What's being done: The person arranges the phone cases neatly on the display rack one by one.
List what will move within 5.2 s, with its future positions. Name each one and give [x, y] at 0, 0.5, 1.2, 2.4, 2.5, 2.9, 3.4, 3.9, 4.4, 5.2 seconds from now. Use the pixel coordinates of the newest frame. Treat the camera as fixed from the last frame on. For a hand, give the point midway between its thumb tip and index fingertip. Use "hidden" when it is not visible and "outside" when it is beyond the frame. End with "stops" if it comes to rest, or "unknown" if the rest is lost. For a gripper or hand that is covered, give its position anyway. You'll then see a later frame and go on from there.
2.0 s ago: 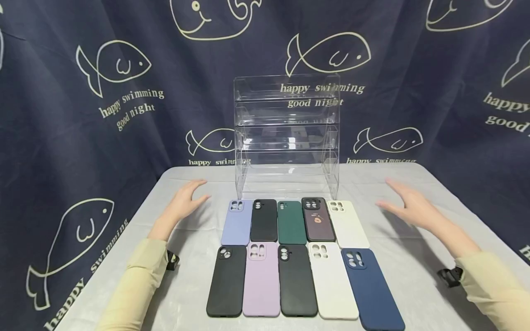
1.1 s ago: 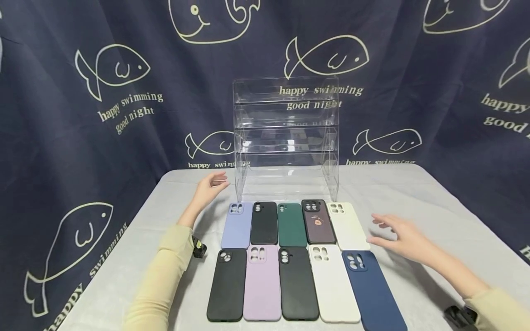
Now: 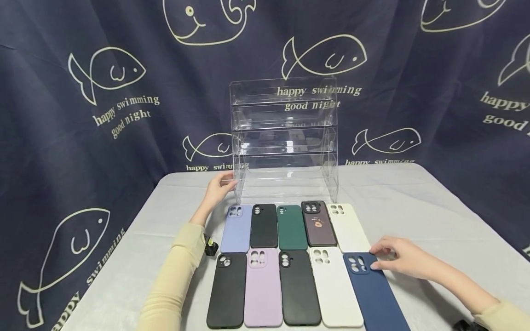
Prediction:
navy blue phone case: [377, 293] [378, 298] [378, 290] [374, 210] [371, 202] [365, 169] [349, 132] [334, 105] [325, 78] [305, 61]
left hand: [240, 177] [240, 177] [239, 177] [240, 169] stops
right hand: [377, 262] [378, 269] [383, 260] [394, 181] [394, 173] [386, 144] [372, 106] [358, 79] [351, 54] [328, 33]

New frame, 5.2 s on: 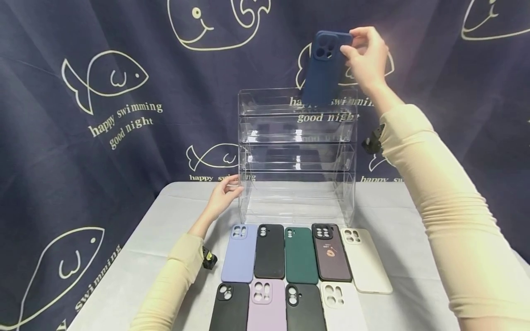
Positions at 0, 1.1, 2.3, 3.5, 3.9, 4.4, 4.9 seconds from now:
right hand: [352, 39] [345, 56] [355, 63] [358, 116] [360, 143] [365, 180] [366, 208]

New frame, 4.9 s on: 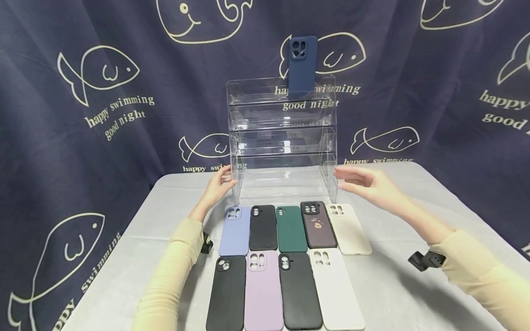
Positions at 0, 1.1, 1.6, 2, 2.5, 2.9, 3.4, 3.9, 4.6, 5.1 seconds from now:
white phone case: [335, 288] [335, 288] [335, 288] [338, 294] [338, 296] [338, 297] [341, 298] [342, 281] [339, 252] [336, 230]
right hand: [344, 178] [333, 235] [336, 253] [337, 257] [343, 265] [345, 269] [349, 270] [350, 248] [354, 222] [353, 202]

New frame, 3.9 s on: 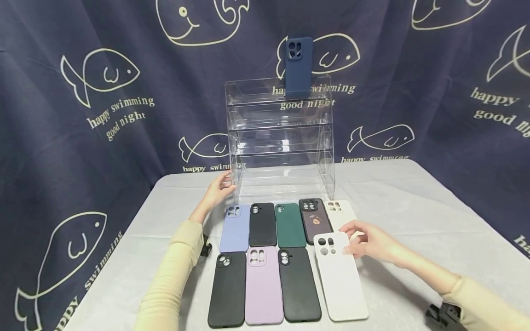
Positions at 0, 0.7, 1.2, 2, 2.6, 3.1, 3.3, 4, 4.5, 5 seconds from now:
white phone case: [340, 276] [337, 247] [333, 224] [325, 190] [319, 158] [314, 140] [309, 133] [294, 113] [287, 94] [280, 74]
right hand: [348, 242] [350, 216] [349, 197] [340, 162] [335, 131] [330, 114] [327, 107] [313, 86] [305, 71] [297, 49]

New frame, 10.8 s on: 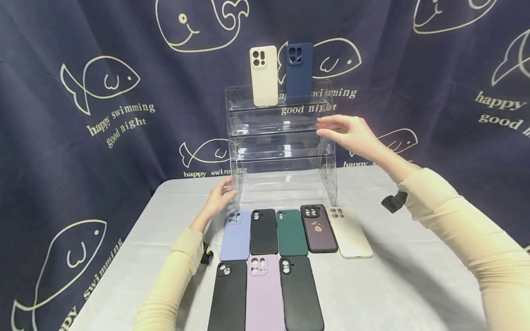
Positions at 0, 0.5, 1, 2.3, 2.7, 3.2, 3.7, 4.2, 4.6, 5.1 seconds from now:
black phone case with pill-shaped camera cutout: [301, 294] [301, 294] [301, 294] [301, 294] [301, 294] [304, 294] [305, 299] [305, 300] [307, 299] [308, 283]
right hand: [323, 126] [321, 156] [322, 174] [311, 229] [307, 253] [307, 260] [308, 265] [311, 273] [316, 274] [316, 255]

